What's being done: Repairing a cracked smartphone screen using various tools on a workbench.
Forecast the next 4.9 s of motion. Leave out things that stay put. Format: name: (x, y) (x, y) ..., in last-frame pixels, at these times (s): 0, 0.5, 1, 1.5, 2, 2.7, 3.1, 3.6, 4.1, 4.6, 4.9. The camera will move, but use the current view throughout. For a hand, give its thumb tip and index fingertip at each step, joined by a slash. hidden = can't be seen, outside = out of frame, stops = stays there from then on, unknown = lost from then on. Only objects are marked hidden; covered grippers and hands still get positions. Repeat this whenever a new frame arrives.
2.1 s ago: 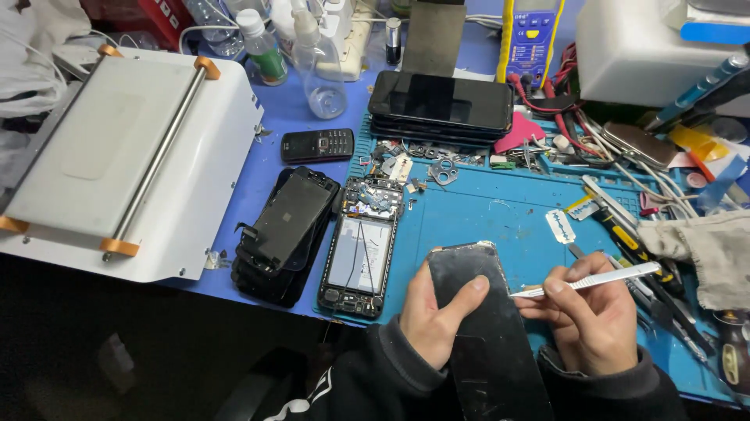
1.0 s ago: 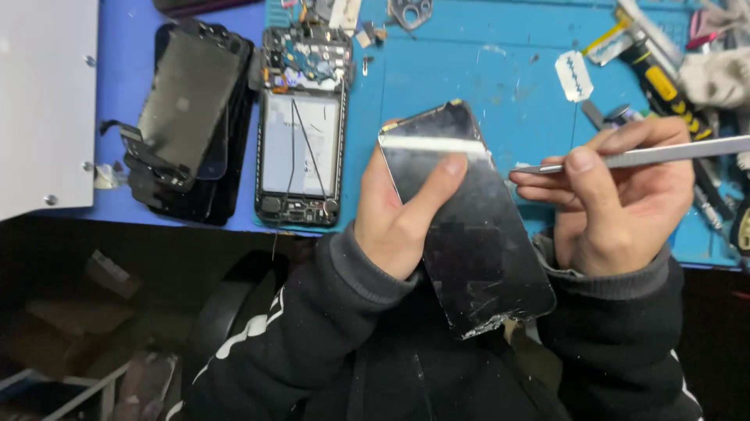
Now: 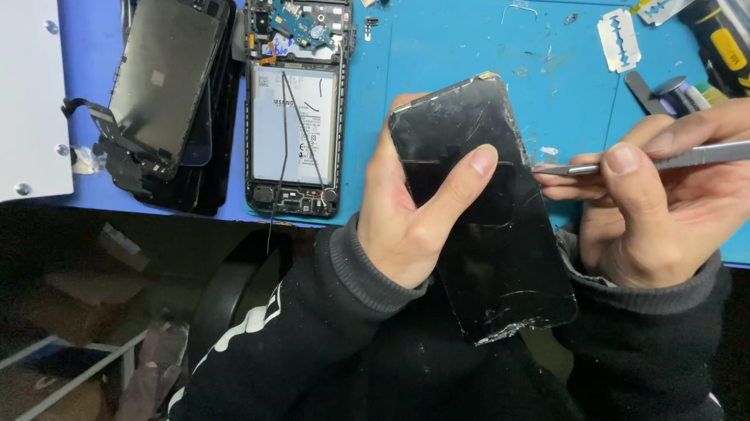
cracked black phone screen: (483, 209) (482, 216) (483, 219) (483, 221) (489, 231) (483, 232) (484, 237) (485, 236) (486, 240) (486, 240) (489, 234)
silver metal scalpel: (659, 160) (654, 160) (656, 158) (656, 151) (660, 150) (655, 160) (655, 157) (656, 160) (656, 163) (669, 155) (674, 154)
left hand: (486, 160)/(469, 122) (485, 166)/(471, 126) (492, 171)/(478, 135) (486, 169)/(477, 130) (504, 185)/(493, 147) (493, 182)/(483, 145) (498, 192)/(485, 153) (492, 188)/(483, 148) (498, 196)/(487, 154) (500, 198)/(491, 158) (509, 203)/(494, 166)
right hand: (625, 150)/(656, 142) (612, 149)/(649, 145) (611, 146)/(655, 142) (606, 143)/(649, 136) (611, 137)/(648, 133) (604, 152)/(641, 156) (605, 141)/(635, 148) (612, 150)/(643, 157) (605, 152)/(642, 154) (631, 145)/(662, 142) (640, 145)/(667, 154)

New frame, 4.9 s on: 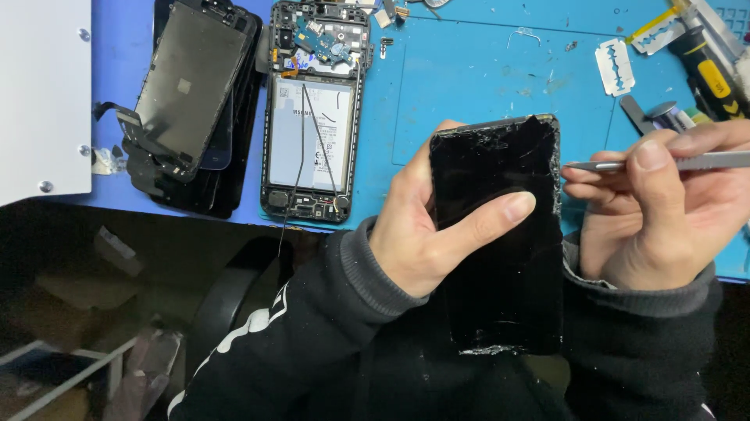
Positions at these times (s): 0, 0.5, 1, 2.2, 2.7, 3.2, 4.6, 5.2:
cracked black phone screen: (500, 237) (496, 244) (493, 255) (491, 264) (487, 274) (486, 278) (491, 282) (490, 275)
silver metal scalpel: (677, 164) (690, 177) (607, 189) (703, 148) (737, 154) (727, 172) (672, 178) (663, 179)
left hand: (521, 207)/(506, 171) (513, 201)/(517, 161) (519, 215)/(522, 169) (523, 223)/(533, 169) (515, 238)/(534, 199) (516, 245)/(532, 212) (521, 242)/(537, 202) (517, 236)/(532, 206)
right hand: (645, 154)/(670, 164) (640, 171)/(619, 158) (561, 207)/(557, 198) (621, 159)/(650, 143) (727, 141)/(741, 111) (649, 158)/(688, 140) (650, 174)/(670, 179) (638, 165)/(654, 170)

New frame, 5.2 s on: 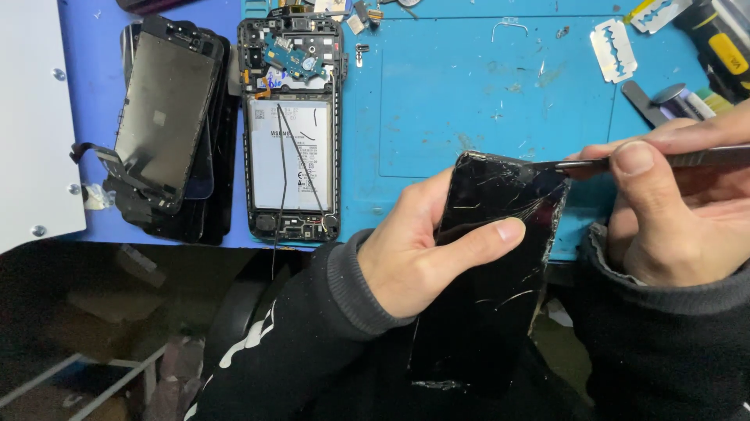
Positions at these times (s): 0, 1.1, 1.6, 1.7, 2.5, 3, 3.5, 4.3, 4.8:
cracked black phone screen: (489, 274) (477, 282) (482, 275) (479, 280) (478, 280) (478, 280) (471, 286) (471, 273) (469, 280)
silver metal scalpel: (666, 160) (671, 171) (678, 179) (679, 185) (666, 193) (677, 187) (662, 179) (638, 170) (631, 186)
left hand: (512, 232)/(527, 200) (511, 237)/(530, 206) (506, 242)/(526, 207) (503, 244)/(524, 213) (503, 247)/(523, 217) (504, 245)/(529, 208) (494, 233)/(516, 204) (496, 226)/(510, 197) (490, 232)/(502, 205)
right hand: (638, 148)/(656, 151) (618, 144)/(655, 151) (596, 173)/(624, 173) (604, 174)/(640, 170) (586, 191)/(621, 187) (593, 180)/(628, 178) (601, 159)/(645, 170) (603, 152)/(623, 164) (592, 167)/(619, 173)

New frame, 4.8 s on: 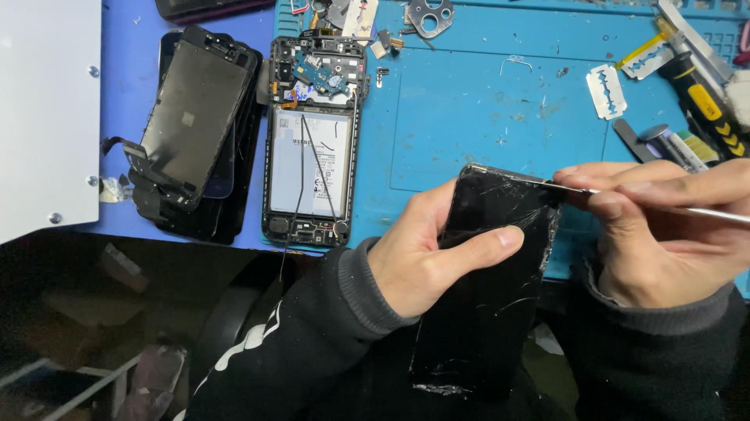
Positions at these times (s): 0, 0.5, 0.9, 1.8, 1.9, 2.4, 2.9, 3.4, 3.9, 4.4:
silver metal scalpel: (648, 203) (636, 225) (637, 223) (645, 227) (664, 235) (638, 265) (642, 266) (648, 268) (650, 261) (660, 250)
left hand: (512, 238)/(523, 214) (510, 235)/(524, 209) (511, 233)/(525, 204) (512, 234)/(527, 208) (517, 235)/(531, 212) (517, 244)/(542, 201) (512, 247)/(538, 208) stops
right hand: (612, 183)/(637, 192) (573, 198)/(624, 208) (585, 192)/(645, 204) (582, 195)/(639, 210) (588, 198)/(640, 214) (571, 236)/(602, 232) (572, 234)/(609, 240) (575, 236)/(614, 239) (580, 229)/(620, 240) (587, 220)/(628, 227)

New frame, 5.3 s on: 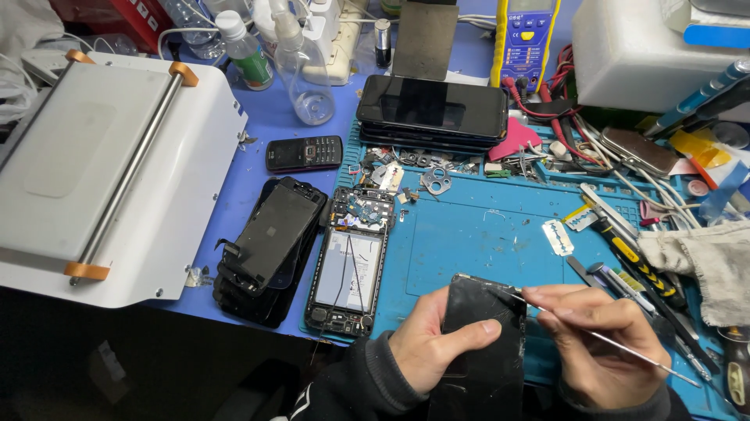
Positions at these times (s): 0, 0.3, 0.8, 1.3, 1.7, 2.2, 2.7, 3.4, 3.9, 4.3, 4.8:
silver metal scalpel: (594, 334) (629, 337) (651, 312) (651, 310) (655, 309) (643, 304) (640, 301) (638, 300) (642, 302) (642, 301) (634, 307)
right hand: (544, 318)/(567, 313) (571, 304)/(594, 301) (628, 301)/(630, 293) (637, 299)/(636, 301) (638, 296)/(639, 297) (601, 288)/(611, 286) (598, 285)/(606, 278) (592, 287)/(600, 280) (594, 286)/(607, 278) (591, 287)/(604, 277) (585, 290)/(607, 280)

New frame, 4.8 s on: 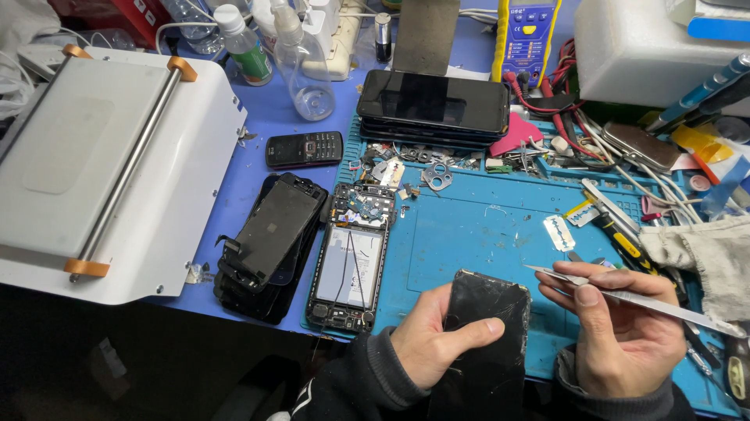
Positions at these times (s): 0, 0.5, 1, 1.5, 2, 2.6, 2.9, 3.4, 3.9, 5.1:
cracked black phone screen: (483, 361) (480, 364) (488, 375) (492, 368) (490, 367) (488, 372) stops
silver metal scalpel: (634, 299) (639, 282) (586, 268) (585, 269) (582, 272) (580, 274) (579, 274) (574, 273) (571, 273) (577, 277)
left hand: (496, 325)/(510, 303) (497, 322)/(509, 301) (508, 343)/(521, 323) (511, 340)/(522, 327) (508, 340)/(519, 331) stops
right hand: (584, 283)/(607, 273) (589, 271)/(603, 269) (565, 262)/(578, 259) (564, 264)/(578, 261) (564, 267)/(576, 264) (560, 269)/(571, 269) (562, 269)/(571, 267) (553, 272)/(561, 271) (550, 276)/(556, 269) (555, 271)/(572, 270)

